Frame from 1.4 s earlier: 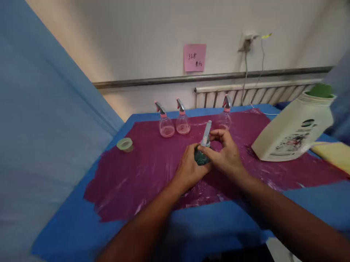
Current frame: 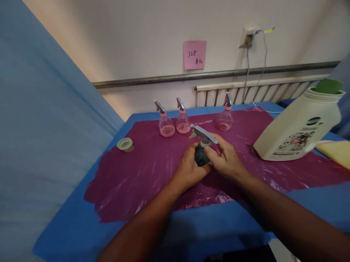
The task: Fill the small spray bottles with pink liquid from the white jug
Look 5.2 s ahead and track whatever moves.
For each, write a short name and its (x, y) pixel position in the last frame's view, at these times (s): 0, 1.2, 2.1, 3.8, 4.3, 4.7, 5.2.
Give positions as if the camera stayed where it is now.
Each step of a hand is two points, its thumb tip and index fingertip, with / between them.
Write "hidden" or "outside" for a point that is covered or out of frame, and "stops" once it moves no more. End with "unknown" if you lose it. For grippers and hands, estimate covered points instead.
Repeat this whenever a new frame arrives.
translucent green spray bottle: (202, 156) (205, 155) (209, 154) (199, 147) (198, 150) (191, 139) (192, 137)
grey and green spray head with tube: (204, 135) (214, 118) (113, 193) (134, 197) stops
white jug with green spout: (300, 127) (300, 127) (300, 127) (282, 127) (283, 133) (259, 135) (256, 137)
left hand: (213, 163)/(203, 145) (212, 165)/(203, 142) (215, 170)/(202, 144) (207, 155)/(196, 137) (205, 160)/(195, 138) (196, 152)/(185, 130) (194, 149)/(190, 126)
right hand: (205, 147)/(202, 135) (215, 131)/(219, 119) (131, 176)/(128, 177) (300, 126)/(296, 129) (309, 123)/(303, 124) (280, 120)/(279, 123) (273, 120)/(274, 121)

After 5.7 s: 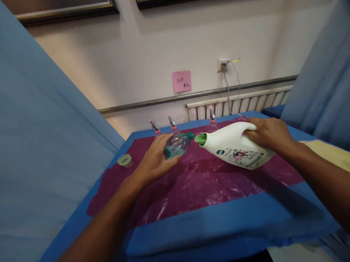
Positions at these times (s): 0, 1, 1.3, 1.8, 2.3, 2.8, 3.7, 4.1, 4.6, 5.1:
translucent green spray bottle: (177, 145) (177, 145) (177, 144) (178, 143) (180, 142) (181, 142) (182, 141) (182, 140) stops
left hand: (177, 156)/(177, 136) (172, 155)/(179, 137) (171, 155)/(179, 136) (171, 154)/(181, 136) (171, 153)/(182, 136) (171, 151)/(183, 135) (170, 150)/(185, 134) (169, 149)/(186, 133) (169, 146)/(185, 134) (170, 144)/(185, 133)
right hand: (245, 129)/(248, 127) (241, 130)/(245, 127) (240, 130)/(244, 127) (238, 129)/(242, 127) stops

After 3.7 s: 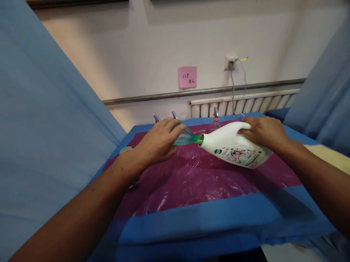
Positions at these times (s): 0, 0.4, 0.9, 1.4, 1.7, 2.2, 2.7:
translucent green spray bottle: (184, 136) (184, 135) (185, 135) (186, 135) (188, 135) (190, 136) (194, 136)
left hand: (171, 144)/(188, 130) (171, 143)/(189, 128) (171, 140)/(188, 129) (172, 138)/(188, 129) (173, 136)/(188, 129) (179, 133)/(193, 128) (183, 130)/(198, 129)

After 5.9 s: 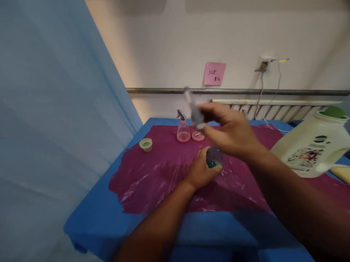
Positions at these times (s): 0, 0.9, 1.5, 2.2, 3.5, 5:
translucent green spray bottle: hidden (218, 159) (220, 164) (222, 165) (222, 166) (219, 162)
grey and green spray head with tube: (194, 111) (249, 104) (230, 134) (230, 137) stops
right hand: (195, 127)/(188, 117) (241, 121)/(243, 111) (233, 145)/(227, 140) (233, 148)/(226, 143) (234, 150)/(228, 146) (231, 150)/(224, 146)

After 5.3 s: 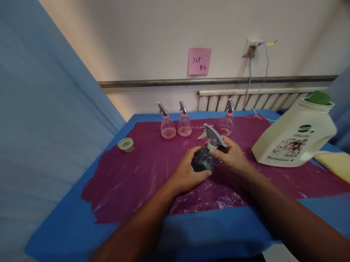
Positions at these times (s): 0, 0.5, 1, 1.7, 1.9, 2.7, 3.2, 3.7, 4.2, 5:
translucent green spray bottle: (204, 160) (203, 159) (212, 128) (208, 129) (210, 126) stops
grey and green spray head with tube: (213, 136) (212, 137) (217, 105) (213, 110) stops
clear pink spray bottle: (184, 128) (184, 128) (184, 128) (184, 128) (184, 128) (192, 136) (202, 158) stops
grey and pink spray head with tube: (183, 108) (183, 108) (183, 108) (183, 108) (183, 108) (196, 111) (208, 135) (205, 138) stops
left hand: (209, 173)/(202, 148) (209, 171)/(201, 148) (201, 160)/(195, 142) (199, 160)/(200, 148) (199, 160)/(199, 148) (196, 154)/(185, 138) (209, 166)/(200, 148) (211, 167)/(201, 148) stops
right hand: (209, 151)/(210, 145) (208, 150)/(208, 146) (213, 115)/(215, 114) (210, 118)/(215, 114) (207, 116)/(210, 106) (190, 124)/(194, 122) (200, 147)/(206, 143) (205, 149)/(208, 131) (204, 149)/(213, 129) (206, 149)/(211, 130)

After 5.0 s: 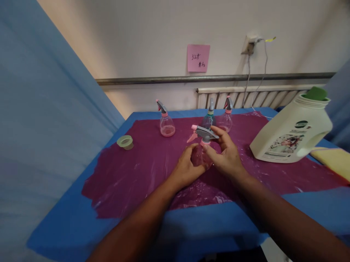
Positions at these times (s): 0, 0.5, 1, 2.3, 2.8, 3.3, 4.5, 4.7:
white jug with green spout: (292, 130) (292, 130) (292, 130) (292, 130) (292, 130) (292, 130) (282, 131) (282, 128)
clear pink spray bottle: (201, 156) (202, 156) (202, 156) (203, 158) (207, 155) hidden (196, 151) (196, 150)
grey and pink spray head with tube: (204, 134) (204, 134) (203, 133) (180, 144) (116, 186) (120, 180) stops
right hand: (204, 146)/(210, 127) (206, 143)/(209, 128) (204, 145)/(207, 126) (190, 152)/(177, 143) (122, 179)/(125, 180) (145, 173)/(135, 171) (297, 130)/(295, 135) (297, 128)/(298, 128)

